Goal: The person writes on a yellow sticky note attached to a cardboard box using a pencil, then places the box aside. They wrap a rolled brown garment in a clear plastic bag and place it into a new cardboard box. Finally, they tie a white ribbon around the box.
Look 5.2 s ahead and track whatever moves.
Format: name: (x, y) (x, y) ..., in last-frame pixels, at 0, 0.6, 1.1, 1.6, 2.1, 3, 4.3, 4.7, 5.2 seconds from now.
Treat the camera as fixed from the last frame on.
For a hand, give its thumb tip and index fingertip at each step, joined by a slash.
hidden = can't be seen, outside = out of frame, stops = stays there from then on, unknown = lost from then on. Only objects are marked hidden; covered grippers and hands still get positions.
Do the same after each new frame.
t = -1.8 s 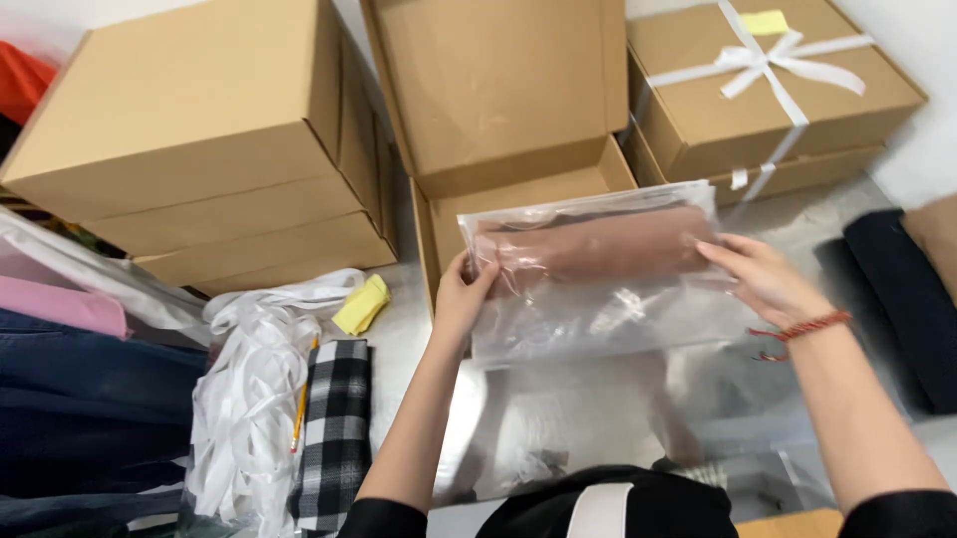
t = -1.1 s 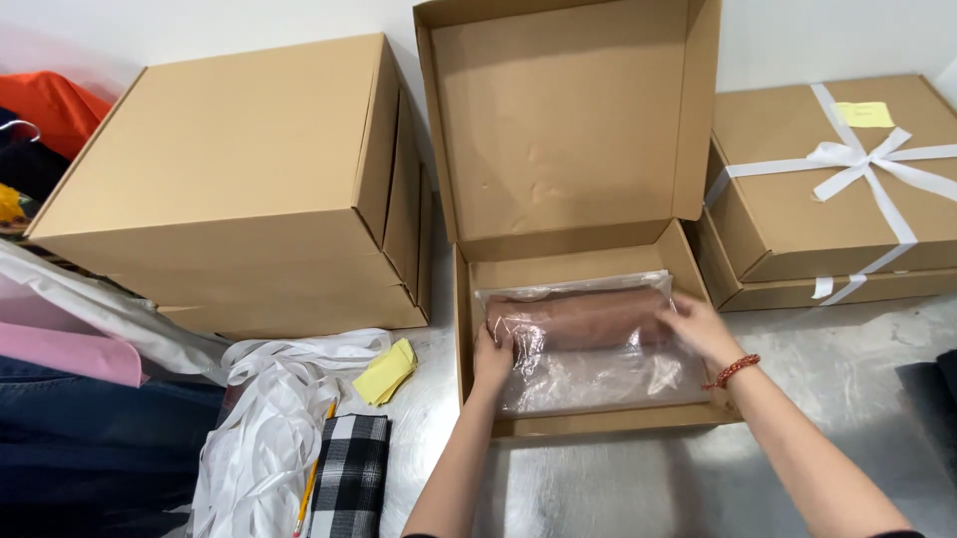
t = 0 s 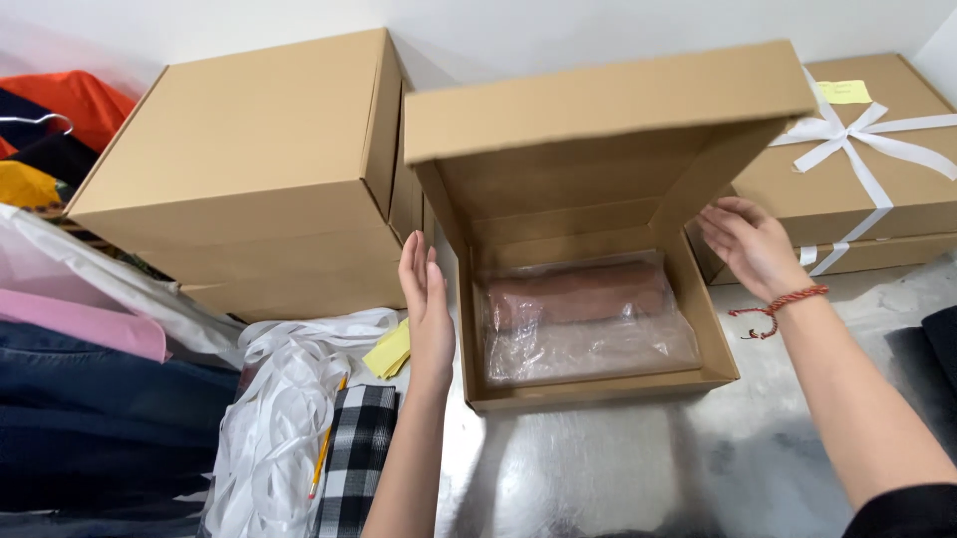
brown cardboard box with hinged lid: (583, 262) (599, 320) (588, 309) (587, 301) (598, 256) (592, 212) (615, 360) (615, 382) (618, 381)
left hand: (428, 269)/(413, 237) (418, 319)/(431, 295) (484, 369)/(461, 339) (476, 374)/(462, 351) (415, 276)/(433, 241) (472, 250)/(430, 211) (487, 399)/(491, 403) (519, 431)/(472, 395) (592, 443)/(572, 398)
right hand: (714, 215)/(720, 203) (823, 335)/(816, 257) (773, 382)/(756, 370) (732, 389)/(709, 367) (792, 264)/(775, 216) (720, 211)/(746, 172) (757, 400)/(737, 396) (757, 417)/(744, 395) (616, 434)/(617, 398)

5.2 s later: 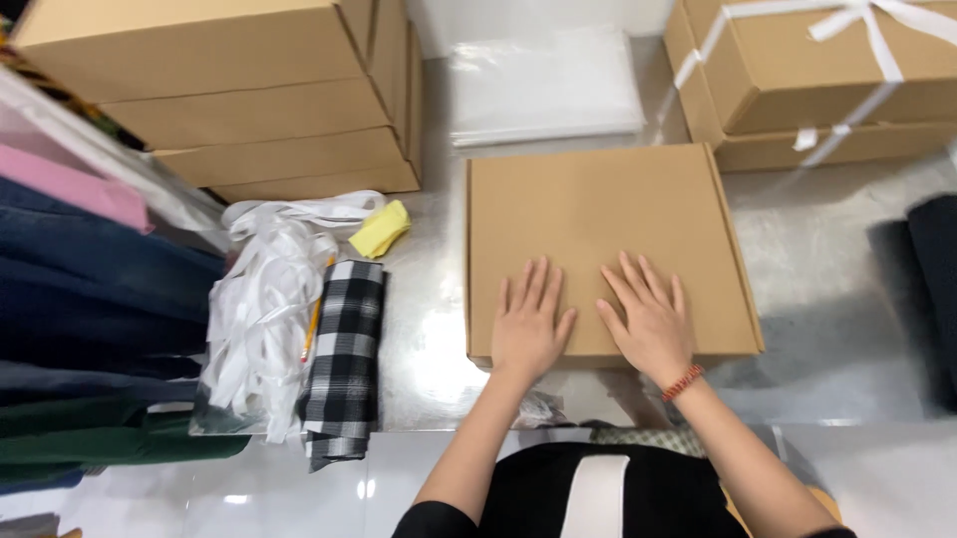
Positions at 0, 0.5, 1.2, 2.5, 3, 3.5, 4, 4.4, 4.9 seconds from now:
length of white ribbon: hidden hidden hidden (347, 185) (357, 148) (561, 181) (519, 186) (521, 274) (638, 228)
left hand: (576, 311)/(560, 272) (439, 338)/(427, 319) (285, 341)/(268, 338) (307, 258)/(284, 200) (175, 192)/(77, 136) (445, 157)/(455, 120) (491, 234)/(510, 209) (456, 352)/(475, 320) (456, 299)/(449, 325)
right hand: (600, 302)/(603, 271) (496, 308)/(486, 275) (435, 329)/(431, 318) (342, 313)/(349, 282) (516, 168)/(507, 179) (703, 199)/(714, 156) (527, 229)/(515, 201) (586, 240)/(558, 222) (778, 186)/(761, 175)

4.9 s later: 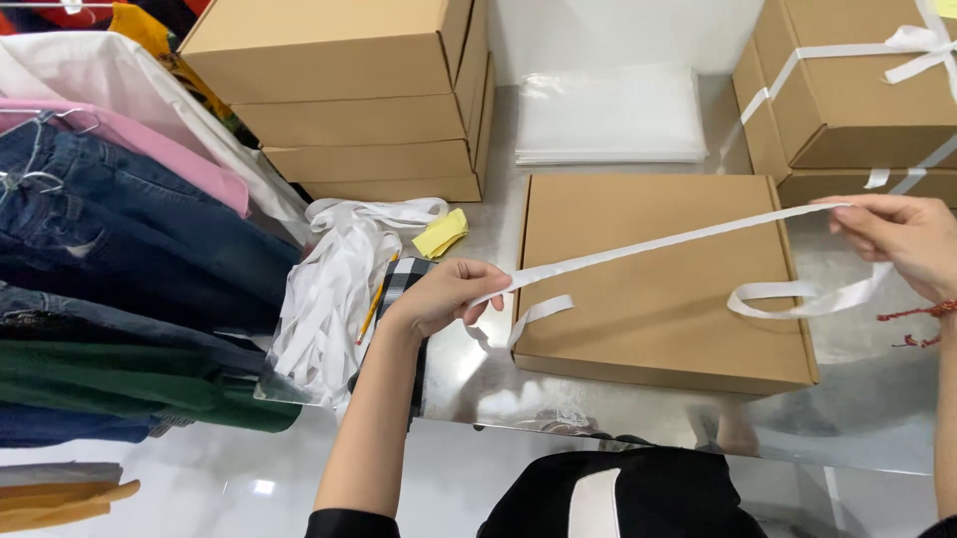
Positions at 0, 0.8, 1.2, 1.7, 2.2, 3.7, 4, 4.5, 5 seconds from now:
length of white ribbon: (688, 236) (746, 220) (776, 155) (772, 156) (794, 143) (701, 230) (699, 266) (703, 261) (700, 269)
left hand: (508, 282)/(499, 306) (585, 153)/(583, 164) (644, 141)/(654, 146) (652, 189)/(655, 173) (679, 180)/(683, 145) (674, 337)/(683, 320) (598, 303)/(603, 298) (567, 266)/(540, 288) (563, 268)/(544, 287)
right hand: (838, 211)/(821, 200) (915, 213)/(891, 223) (824, 232)/(818, 234) (809, 254)/(818, 253) (867, 231)/(848, 227) (793, 396)/(799, 383) (797, 393)/(799, 387) (802, 385)/(792, 381) (812, 384)/(807, 377)

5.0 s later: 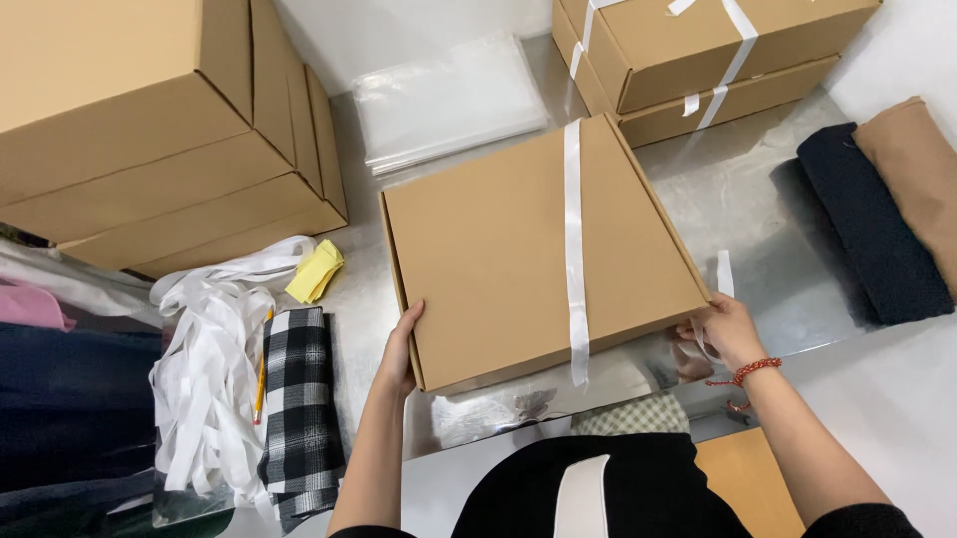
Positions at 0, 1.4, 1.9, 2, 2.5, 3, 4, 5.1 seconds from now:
brown cardboard box with hinged lid: (538, 251) (504, 253) (518, 246) stops
length of white ribbon: (574, 232) (560, 205) (558, 243) (553, 244) (530, 297) (482, 246) (474, 263) (486, 227)
left hand: (428, 290)/(426, 306) (409, 294)/(412, 303) (408, 305)/(414, 306) (407, 304)/(414, 305) (411, 300)/(415, 304) (407, 279)/(410, 294) (423, 290)/(403, 286) (502, 242)/(490, 252)
right hand: (690, 308)/(685, 302) (564, 181)/(579, 180) (517, 154)/(542, 120) (512, 157)/(535, 126) (449, 239)/(466, 198) (560, 368)/(548, 363) (527, 285)/(518, 293) (532, 290)/(525, 286)

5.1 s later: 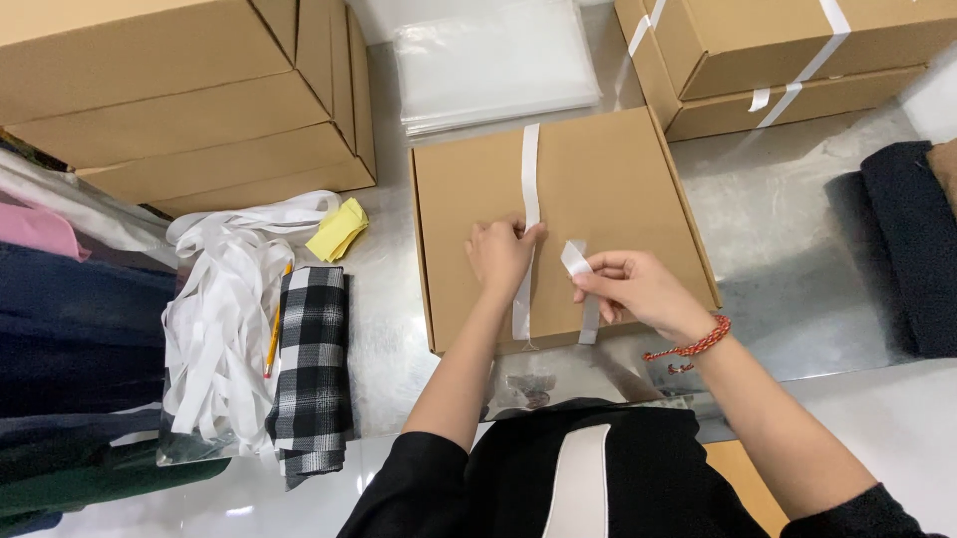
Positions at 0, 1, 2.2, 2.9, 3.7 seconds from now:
length of white ribbon: (531, 209) (531, 178) (532, 204) (541, 215) (568, 219)
left hand: (542, 227)/(527, 235) (534, 207)/(528, 207) (532, 215)/(531, 228) (539, 210)/(540, 230) (564, 214)/(566, 225)
right hand: (577, 283)/(569, 278) (518, 142)/(518, 140) (522, 198)/(515, 183) (538, 186)/(533, 209) (581, 216)/(579, 208)

